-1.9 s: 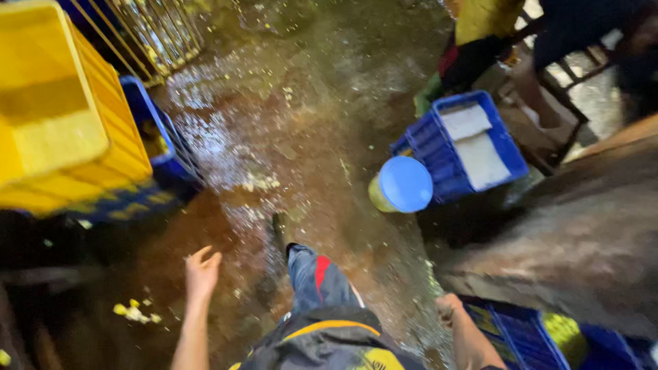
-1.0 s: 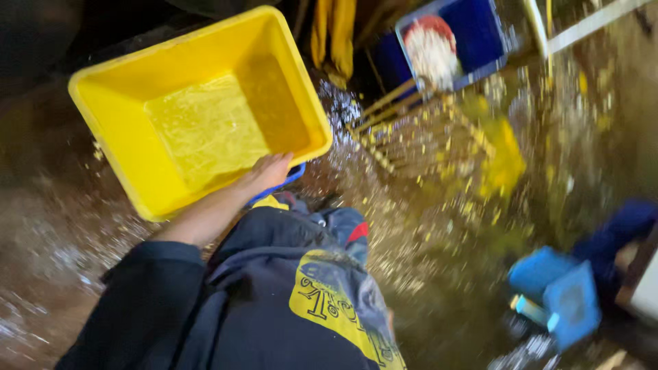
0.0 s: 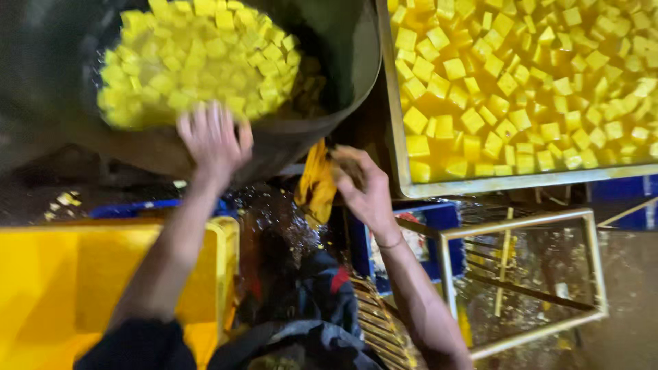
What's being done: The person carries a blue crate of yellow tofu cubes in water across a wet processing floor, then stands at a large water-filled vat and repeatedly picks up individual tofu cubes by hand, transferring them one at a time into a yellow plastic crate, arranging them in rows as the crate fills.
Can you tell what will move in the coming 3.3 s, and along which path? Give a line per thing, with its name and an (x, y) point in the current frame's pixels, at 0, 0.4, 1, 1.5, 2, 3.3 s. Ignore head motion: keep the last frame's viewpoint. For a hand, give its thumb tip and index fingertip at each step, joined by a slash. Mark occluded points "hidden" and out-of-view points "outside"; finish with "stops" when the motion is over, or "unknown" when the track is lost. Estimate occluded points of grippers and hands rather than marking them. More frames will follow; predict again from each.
handful of yellow tofu cubes: hidden hidden hidden hidden (204, 119) (33, 110)
left hand: (247, 118)/(230, 113) (210, 153)/(207, 155) (228, 147)/(227, 142) (205, 114)/(201, 113) (197, 111)/(204, 110) (6, 126)/(0, 105)
right hand: (334, 173)/(337, 150) (270, 186)/(279, 183) (260, 134)/(259, 132) (206, 81)/(221, 74) (220, 77)/(212, 81) (122, 129)/(110, 123)

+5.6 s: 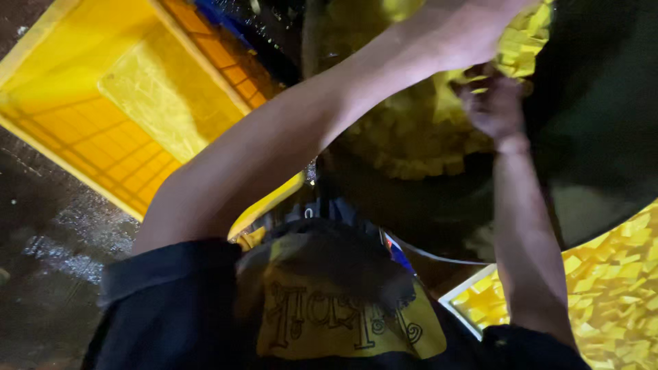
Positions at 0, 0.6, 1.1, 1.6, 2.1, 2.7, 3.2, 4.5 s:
handful of yellow tofu cubes: hidden hidden hidden outside (454, 4) outside hidden (157, 204)
left hand: (487, 24)/(510, 8) (360, 83)/(367, 68) (360, 6)/outside (375, 23)/outside (401, 18)/(406, 19) outside unknown
right hand: (456, 83)/(461, 67) (414, 65)/(419, 63) outside (434, 16)/(430, 13) (421, 40)/(432, 25) (378, 12)/outside (361, 23)/(358, 7) (201, 163)/(211, 163)

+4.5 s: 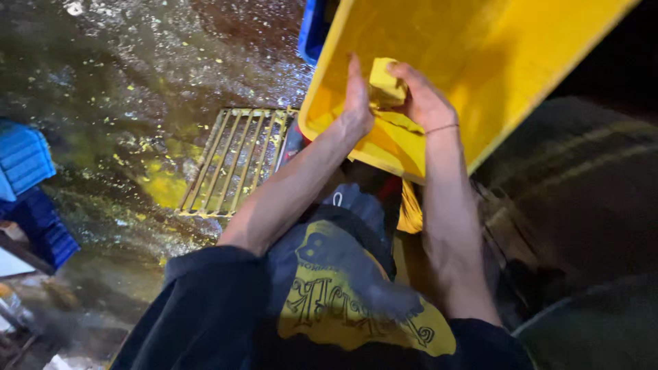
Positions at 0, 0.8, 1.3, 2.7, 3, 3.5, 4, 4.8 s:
handful of yellow tofu cubes: (386, 82) hidden hidden hidden hidden (350, 87) stops
handful of yellow tofu cubes: hidden hidden hidden (564, 196) (581, 207) outside (628, 166) (537, 141)
left hand: (354, 61)/(386, 70) (483, 68)/(491, 25) (502, 195)/(501, 193) (581, 166)/(578, 171) (592, 179)/(595, 187) outside unknown
right hand: (391, 71)/(383, 74) (529, 286)/(548, 252) (471, 202)/(481, 198) (574, 211)/(578, 207) (609, 215)/(613, 212) (541, 195)/(540, 191) (509, 180)/(516, 173) (538, 173)/(642, 136)

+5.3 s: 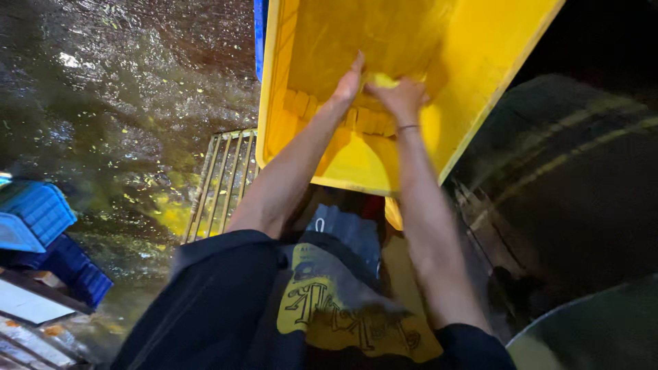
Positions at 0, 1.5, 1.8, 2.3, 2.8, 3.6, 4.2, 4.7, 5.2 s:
handful of yellow tofu cubes: (382, 84) hidden hidden hidden hidden (371, 106) stops
handful of yellow tofu cubes: hidden hidden hidden (615, 206) (635, 227) outside (383, 199) (292, 87) (325, 96)
left hand: (370, 52)/(391, 80) (485, 188)/(482, 180) (489, 187)/(485, 179) (546, 155)/(540, 159) (568, 159)/(572, 166) outside (387, 97)/(423, 112) (294, 88)/(300, 87) (314, 90)/(304, 76)
right hand: (371, 89)/(399, 82) (489, 179)/(491, 174) (525, 161)/(534, 165) (553, 185)/(559, 178) (568, 187)/(570, 176) (574, 233)/(593, 211) (387, 173)/(402, 117) (303, 71)/(328, 65) (339, 104)/(348, 70)

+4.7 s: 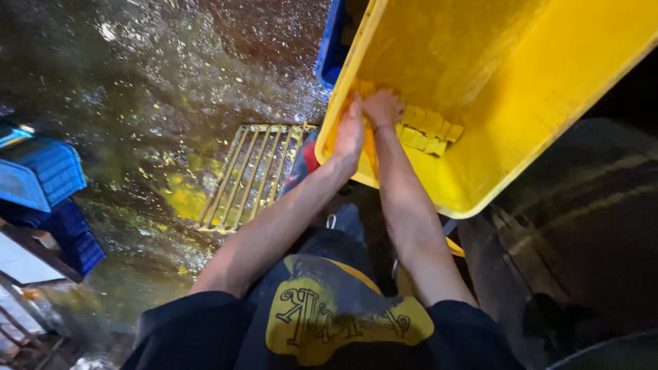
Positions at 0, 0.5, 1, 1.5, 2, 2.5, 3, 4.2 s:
handful of yellow tofu cubes: hidden hidden hidden hidden hidden (577, 206) (571, 210) outside
left hand: (355, 98)/(357, 98) (367, 103)/(358, 88) (644, 279)/(655, 277) (551, 208)/(553, 203) (589, 236)/(591, 229) (589, 205)/(583, 204) (582, 194)/(586, 201) outside
right hand: (363, 84)/(386, 82) (399, 121)/(414, 90) (571, 287)/(585, 282) (479, 227)/(492, 218) (622, 204)/(631, 201) (617, 215)/(644, 203) (566, 224)/(577, 216) (589, 170)/(590, 168)

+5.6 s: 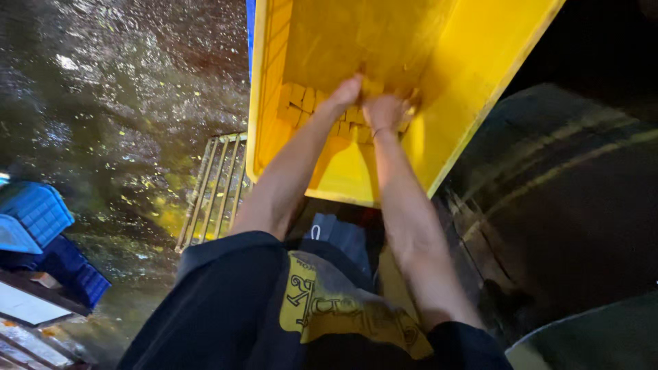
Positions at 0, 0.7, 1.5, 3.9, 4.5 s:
handful of yellow tofu cubes: (378, 92) hidden hidden (397, 117) (397, 117)
handful of yellow tofu cubes: hidden hidden hidden outside (549, 187)
left hand: (371, 43)/(381, 46) (626, 220)/(618, 206) (520, 197)/(513, 189) outside (538, 130)/(564, 116)
right hand: (366, 83)/(385, 72) (583, 314)/(609, 303) (522, 186)/(523, 185) (505, 141)/(521, 129) (563, 243)/(599, 229)

